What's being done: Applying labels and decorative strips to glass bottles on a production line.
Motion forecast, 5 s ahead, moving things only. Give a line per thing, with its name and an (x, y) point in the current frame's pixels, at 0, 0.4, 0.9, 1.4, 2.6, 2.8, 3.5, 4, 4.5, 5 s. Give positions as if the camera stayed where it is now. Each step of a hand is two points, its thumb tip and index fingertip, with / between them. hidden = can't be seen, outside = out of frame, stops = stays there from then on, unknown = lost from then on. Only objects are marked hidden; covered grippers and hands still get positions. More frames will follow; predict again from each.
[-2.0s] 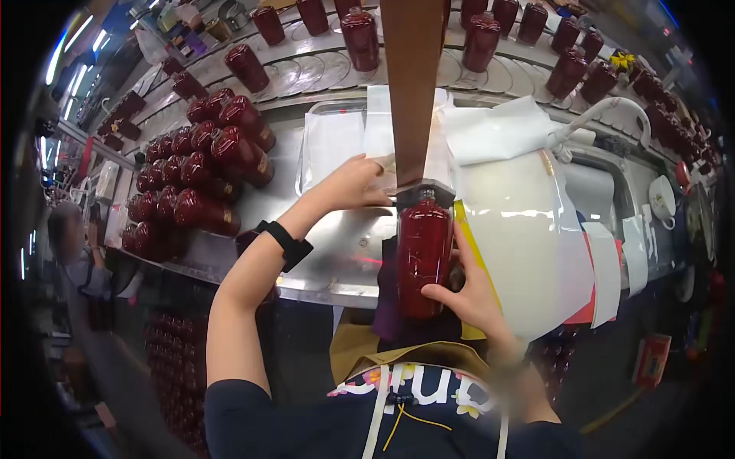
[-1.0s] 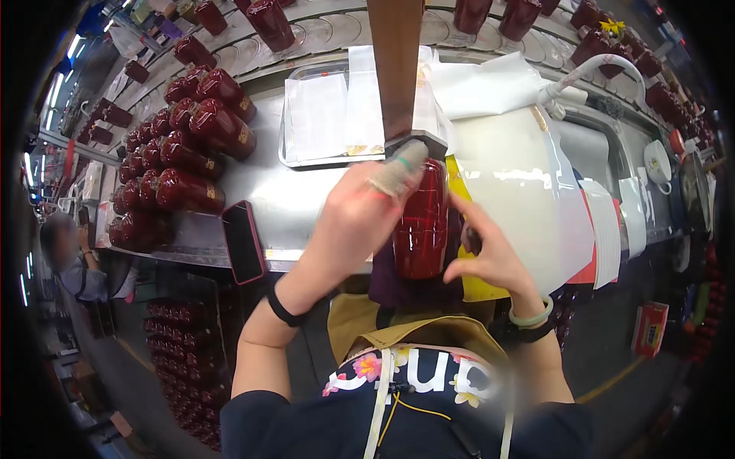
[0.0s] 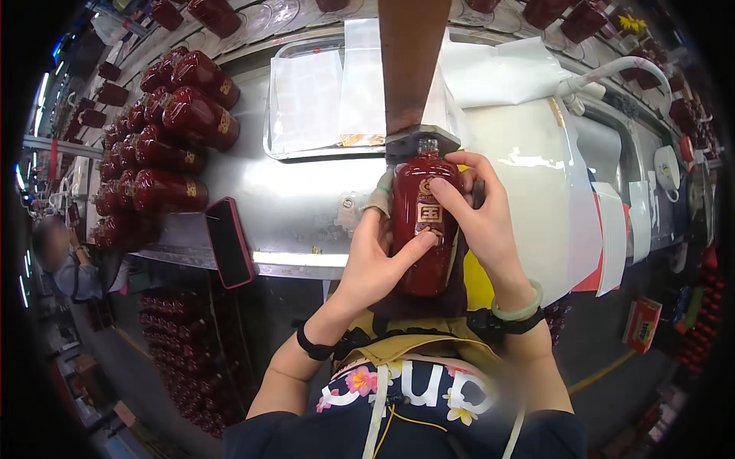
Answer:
dark green scraper card: (477, 193) (478, 194) (482, 219) hidden (477, 142) (492, 205) (488, 173) (478, 215) (464, 214) (448, 212)
left hand: (433, 236)/(400, 180) (432, 238)/(404, 186) (418, 206)/(401, 168) (419, 207)/(397, 167) (411, 209)/(386, 163) (408, 215)/(391, 171) (413, 220)/(394, 173) (426, 228)/(401, 175) (348, 195)/(371, 166) (402, 257)/(397, 174)
right hand: (432, 183)/(444, 161) (432, 186)/(445, 164) (444, 208)/(460, 172) unknown

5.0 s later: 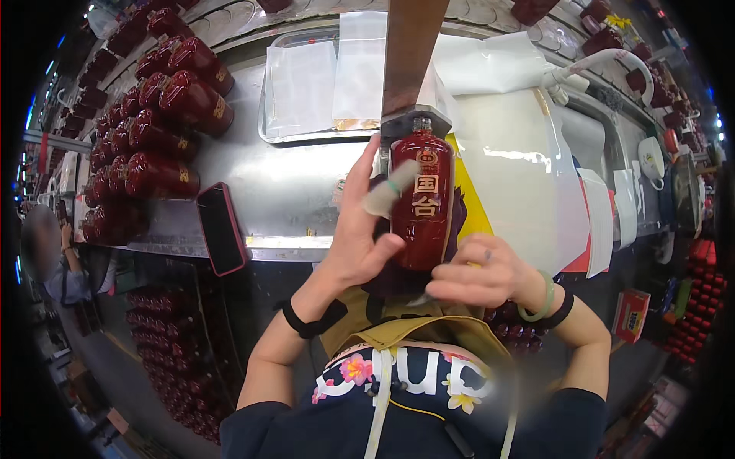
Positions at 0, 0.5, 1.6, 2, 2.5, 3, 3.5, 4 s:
gold decorative strip with round green emblem: hidden hidden (546, 156) (546, 156) (557, 127) (494, 219) (430, 269) (421, 224)
dark green scraper card: (442, 186) (426, 183) (563, 152) (580, 149) (568, 166) (538, 206) (496, 261) (478, 222)
left hand: (401, 226)/(392, 150) (399, 173)/(404, 131) (309, 178)/(349, 150) (310, 184)/(347, 151) (416, 272)/(376, 176) (416, 253)/(391, 169) (390, 273)/(397, 247) (389, 222)/(390, 201)
right hand: (443, 288)/(432, 283) (451, 208)/(436, 189) (575, 145)/(567, 142) (576, 124)/(565, 125) (569, 139)/(575, 140) (503, 211)/(508, 208) (457, 272)/(466, 263) (449, 224)/(456, 220)

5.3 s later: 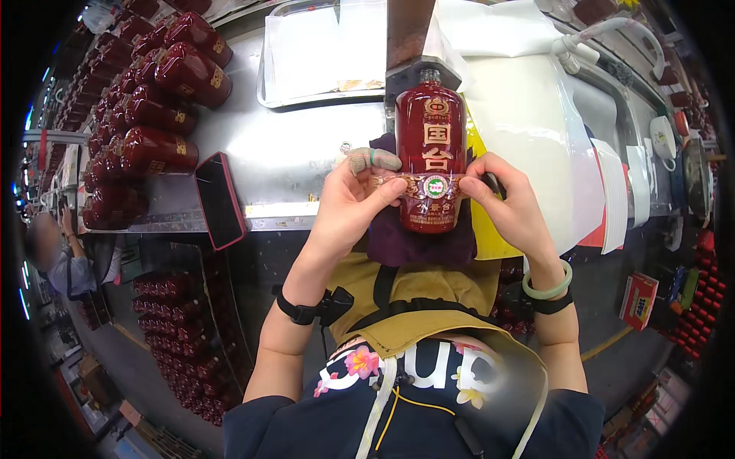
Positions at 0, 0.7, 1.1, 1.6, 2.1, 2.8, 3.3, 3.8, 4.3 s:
dark green scraper card: (493, 185) (491, 185) (492, 185) (514, 155) (436, 176) (488, 178) (443, 216) (507, 210) (478, 207)
left hand: (401, 183)/(395, 164) (399, 182)/(394, 163) (402, 184)/(394, 163) (404, 184)/(373, 139) unknown
right hand: (461, 182)/(467, 183) (461, 182)/(468, 183) (460, 182)/(470, 184) (495, 150)/(519, 129) (465, 177)/(440, 153) (462, 188)/(473, 145) (451, 255)/(435, 244) (477, 221)/(493, 175) (426, 224)/(471, 157)

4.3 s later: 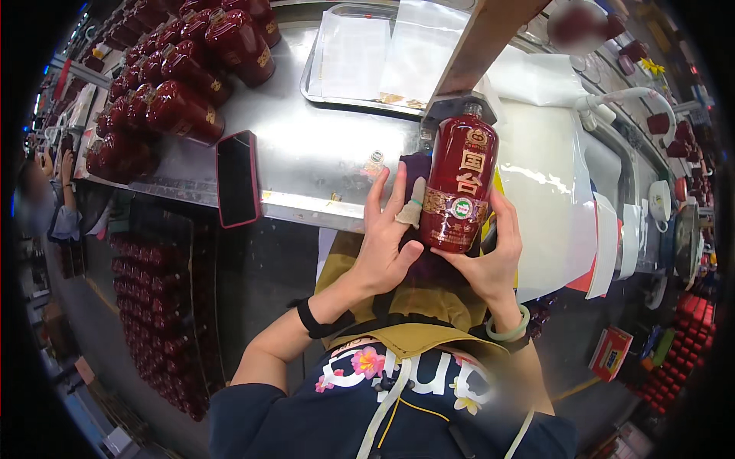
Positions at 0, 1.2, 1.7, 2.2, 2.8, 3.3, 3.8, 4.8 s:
gold logo and characters decal: (472, 161) hidden hidden hidden hidden (452, 158) (465, 159) hidden
gold decorative strip with round green emblem: (461, 209) (447, 212) (444, 210) (457, 210) (440, 209) (438, 206) (450, 208) (447, 209)
dark green scraper card: (489, 235) (492, 222) (489, 225) (486, 224) (443, 257) (455, 250) (473, 240) (493, 198)
left hand: (430, 242)/(426, 192) (435, 243)/(440, 191) (443, 247)/(477, 206) (432, 236)/(465, 196) (435, 232)/(420, 167) (439, 238)/(433, 171) (434, 234)/(428, 168) (434, 238)/(428, 178)
right hand: (439, 242)/(491, 189) (460, 215)/(482, 180) (494, 206)/(488, 180) (500, 232)/(506, 218) (473, 260)/(468, 250) (481, 254)/(475, 246) (471, 274)/(464, 263) (476, 246)/(471, 238)

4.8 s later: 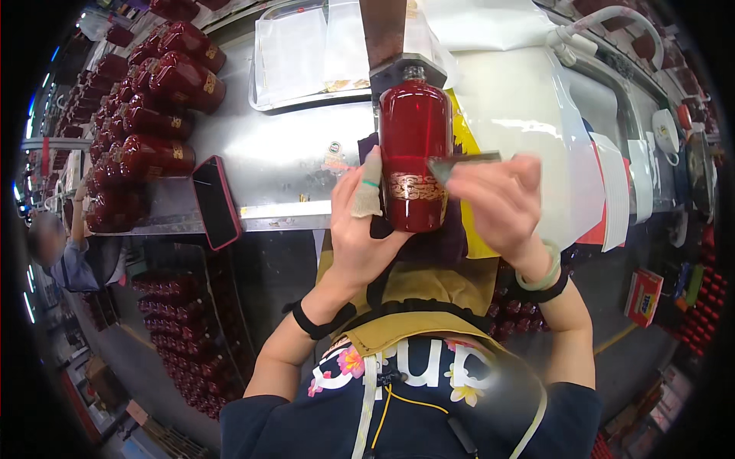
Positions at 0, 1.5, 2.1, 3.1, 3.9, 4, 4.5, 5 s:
gold logo and characters decal: hidden hidden hidden (421, 139) (393, 135) (380, 135) (378, 132) hidden
gold decorative strip with round green emblem: (415, 186) (431, 188) (420, 187) (423, 185) (399, 186) (386, 186) (393, 187) (417, 190)
dark green scraper card: (457, 165) (465, 203) (434, 169) (425, 105) (393, 241) (412, 224) (511, 133) (433, 177)
left hand: (411, 218)/(383, 159) (419, 185)/(396, 149) (415, 237)/(395, 154) (409, 224)/(358, 152) (418, 222)/(360, 145) (414, 224)/(356, 148) (400, 223)/(419, 176) (406, 220)/(396, 162)
right hand: (451, 221)/(438, 215) (472, 192)/(482, 171) (451, 168)/(454, 148) (448, 139)/(444, 129) (425, 221)/(423, 218) (431, 196)/(428, 192) (498, 140)/(514, 124) (460, 175)/(462, 169)

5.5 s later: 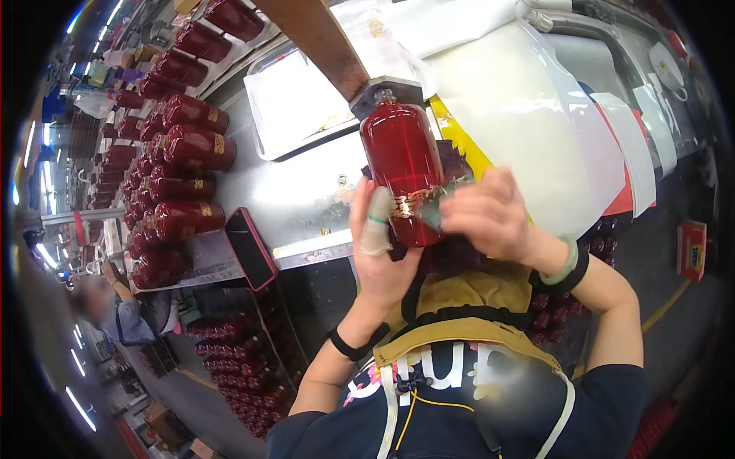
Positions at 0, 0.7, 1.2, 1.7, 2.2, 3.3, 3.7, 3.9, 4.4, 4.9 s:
gold decorative strip with round green emblem: (411, 203) (427, 197) (425, 198) (430, 192) (421, 203) (424, 201) (447, 192) (448, 192) hidden hidden
dark green scraper card: (438, 207) (414, 261) (446, 184) (449, 231) (501, 138) (459, 247) (476, 239) (502, 217) (465, 148) (462, 149)
square gold characters decal: hidden hidden hidden hidden (322, 123) (325, 122) (365, 149) (394, 169) (417, 160) (410, 157)
left hand: (422, 232)/(390, 181) (422, 229)/(392, 189) (412, 232)/(401, 188) (417, 230)/(382, 181) (355, 186)/(315, 147) (325, 139)/(311, 111) (375, 163)/(362, 123) (404, 187)/(386, 140) (399, 156)/(371, 120) (393, 151)/(372, 121)
right hand: (455, 218)/(450, 217) (456, 254)/(431, 247) (468, 200)/(461, 195) (462, 257)/(442, 254) (507, 139)/(510, 126) (434, 253)/(421, 229) (451, 233)/(451, 214) (468, 217)/(469, 193) (420, 156)/(433, 111) (419, 152)/(433, 113)

